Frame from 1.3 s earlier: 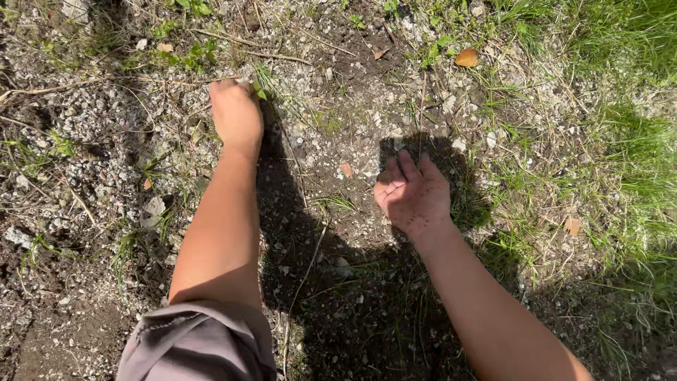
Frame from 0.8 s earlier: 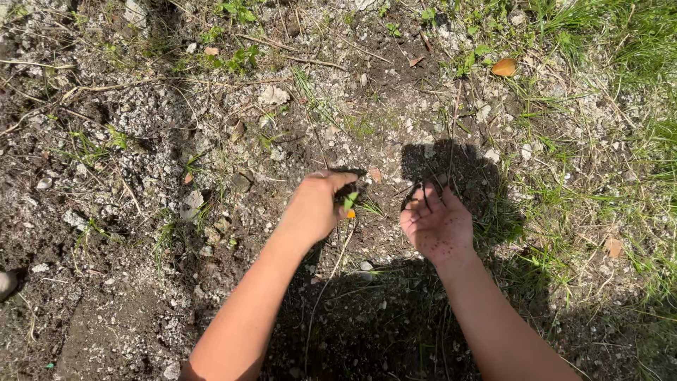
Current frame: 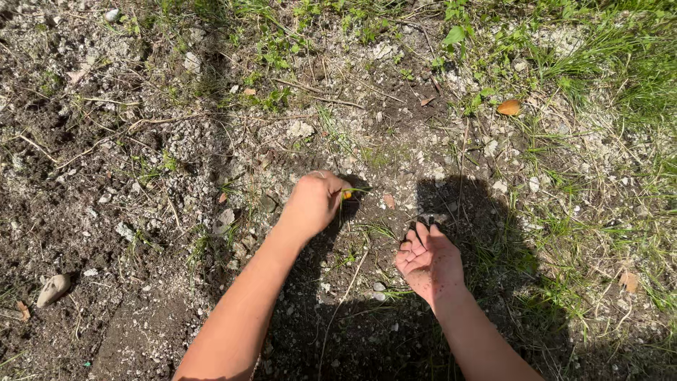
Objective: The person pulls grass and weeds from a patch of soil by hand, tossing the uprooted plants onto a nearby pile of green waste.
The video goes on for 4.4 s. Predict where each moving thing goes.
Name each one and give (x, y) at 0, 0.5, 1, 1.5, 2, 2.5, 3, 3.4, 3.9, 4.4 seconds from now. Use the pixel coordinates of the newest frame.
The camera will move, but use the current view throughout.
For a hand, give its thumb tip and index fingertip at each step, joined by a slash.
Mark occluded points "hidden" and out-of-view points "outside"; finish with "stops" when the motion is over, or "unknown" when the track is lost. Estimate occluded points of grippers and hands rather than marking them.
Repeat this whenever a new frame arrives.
small bunch of weeds with an orange bit: (346, 194) (262, 103) (283, 82) (301, 67) (312, 66) (534, 151) (408, 63) (319, 1) (372, 40) outside
broad-leaved green weed: (455, 37) (455, 37) (455, 37) (455, 37) (455, 37) (455, 37) (455, 37) (455, 37) (426, 25) (535, 44)
left hand: (333, 184)/(337, 182) (262, 107)/(269, 102) (284, 86)/(284, 67) (289, 64)/(288, 58) (308, 62)/(311, 59) (537, 148)/(539, 131) (478, 148)/(465, 132) (329, 47)/(321, 12) (359, 39)/(360, 42) outside
right hand: (432, 230)/(421, 226) (425, 220)/(426, 211) (371, 205)/(418, 167) (368, 209)/(411, 178) (366, 204)/(410, 173) (524, 214)/(542, 180) (517, 166)/(532, 149) (454, 110)/(490, 73) (432, 55)/(434, 50) (518, 74)/(516, 75)

